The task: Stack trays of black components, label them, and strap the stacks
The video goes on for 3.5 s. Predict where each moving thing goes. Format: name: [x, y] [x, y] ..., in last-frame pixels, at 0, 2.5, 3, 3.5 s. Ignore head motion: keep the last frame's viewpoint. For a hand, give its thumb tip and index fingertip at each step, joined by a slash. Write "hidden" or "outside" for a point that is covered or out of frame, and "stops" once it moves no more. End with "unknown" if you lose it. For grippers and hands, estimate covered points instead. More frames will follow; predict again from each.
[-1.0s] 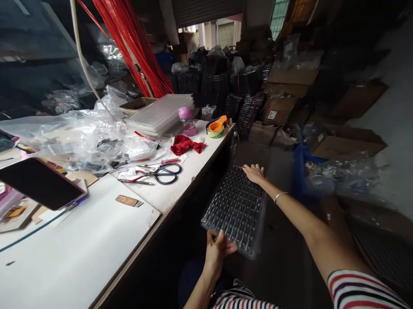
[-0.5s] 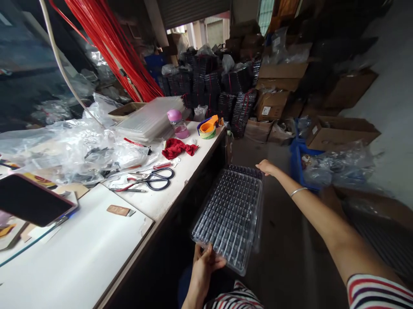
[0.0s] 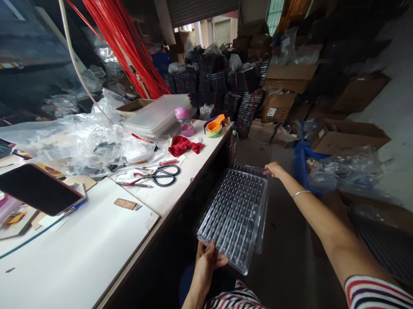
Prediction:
covered tray of black components: [234, 215] [243, 208] hidden hidden
left hand: [216, 240]/[212, 238] [214, 192]/[212, 190] unknown

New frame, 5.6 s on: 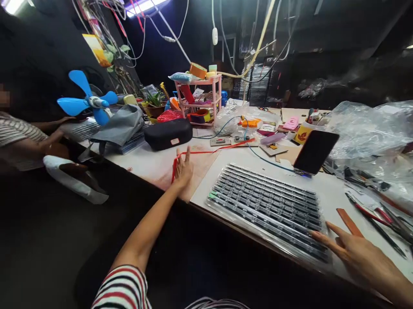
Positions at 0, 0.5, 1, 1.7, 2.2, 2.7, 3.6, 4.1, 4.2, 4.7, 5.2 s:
tray of black components: hidden [280, 207] [269, 207] [267, 201] stops
clear ribbed lid with green sticker: hidden [280, 205] [270, 205] [267, 182] [156, 165] [170, 178] [227, 174] [203, 152] [202, 147] [199, 148] [205, 147]
red plastic strap: [197, 152] [189, 165] [170, 198] stops

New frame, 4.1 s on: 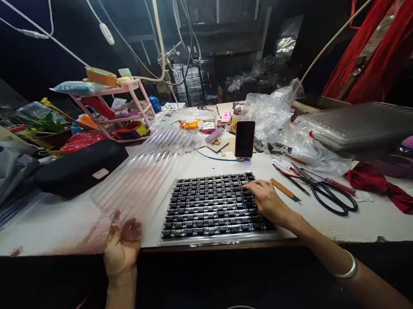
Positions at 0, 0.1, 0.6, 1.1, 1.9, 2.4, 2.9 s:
clear ribbed lid with green sticker: [147, 174] [144, 170] [141, 172] [149, 167] [158, 164] [189, 176] [214, 202]
left hand: [123, 224]/[120, 211] [121, 225]/[120, 212] [116, 228]/[117, 215] [114, 233]/[116, 217] [116, 230]/[118, 216] [126, 219]/[131, 205] [166, 211]/[166, 207]
right hand: [258, 195]/[241, 189] [255, 195]/[236, 188] [263, 197]/[247, 190] [241, 224]/[217, 219] [241, 215]/[220, 213] [282, 174]/[265, 165] [271, 202]/[265, 195]

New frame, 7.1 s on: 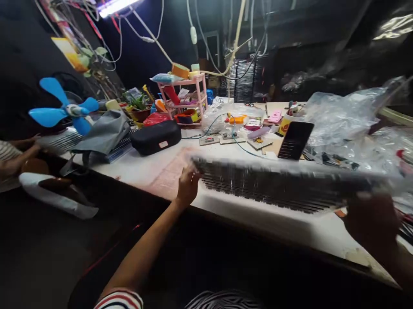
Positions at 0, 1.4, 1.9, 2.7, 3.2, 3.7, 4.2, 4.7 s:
tray of black components: [274, 185] [255, 193] stops
clear ribbed plastic tray shell: [274, 185] [255, 195] [255, 195] [255, 195] [255, 195] [255, 195] [250, 190] [257, 192]
left hand: [197, 172]/[201, 168] [215, 170]/[218, 173] [216, 172]/[217, 175] [219, 167]/[220, 171] [247, 189]/[242, 172] [226, 184]/[226, 174] [208, 178]/[210, 172] [208, 182]/[211, 174]
right hand: [347, 197]/[341, 176] [266, 223]/[261, 197] [265, 225]/[260, 197] [263, 225]/[259, 197] [263, 173]/[261, 174] [280, 182]/[275, 176] [294, 195]/[297, 190] [304, 189]/[305, 182]

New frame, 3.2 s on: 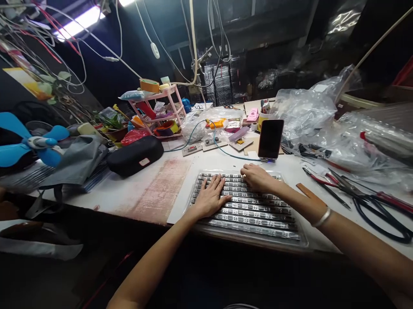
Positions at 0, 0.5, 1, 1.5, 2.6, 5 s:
clear ribbed plastic tray shell: [244, 203] [244, 203] [236, 196] [242, 197] [324, 165] [246, 197]
left hand: [231, 197]/[225, 179] [210, 195]/[210, 183] [191, 192]/[194, 184] [191, 196]/[195, 187] [197, 199]/[192, 185] [190, 188]/[191, 184]
right hand: [245, 176]/[244, 178] [262, 182]/[258, 177] [276, 194]/[281, 188] [284, 187]/[286, 178] [380, 207]/[360, 192] [280, 185]/[286, 178]

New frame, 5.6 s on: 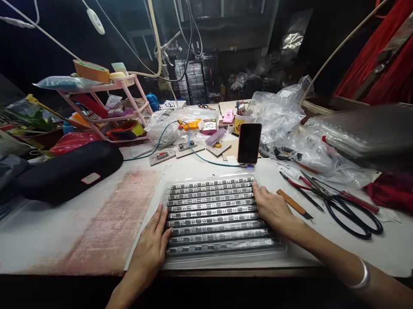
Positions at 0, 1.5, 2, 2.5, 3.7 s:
tray of black components: [216, 217] [211, 203] [221, 226] [225, 219] [225, 219]
clear ribbed lid with green sticker: hidden [212, 198] [221, 222] [227, 224] [94, 221]
left hand: [169, 228]/[168, 206] [143, 184]/[150, 192] [170, 204]/[166, 214] [204, 211]/[196, 192] [51, 280]/[29, 276]

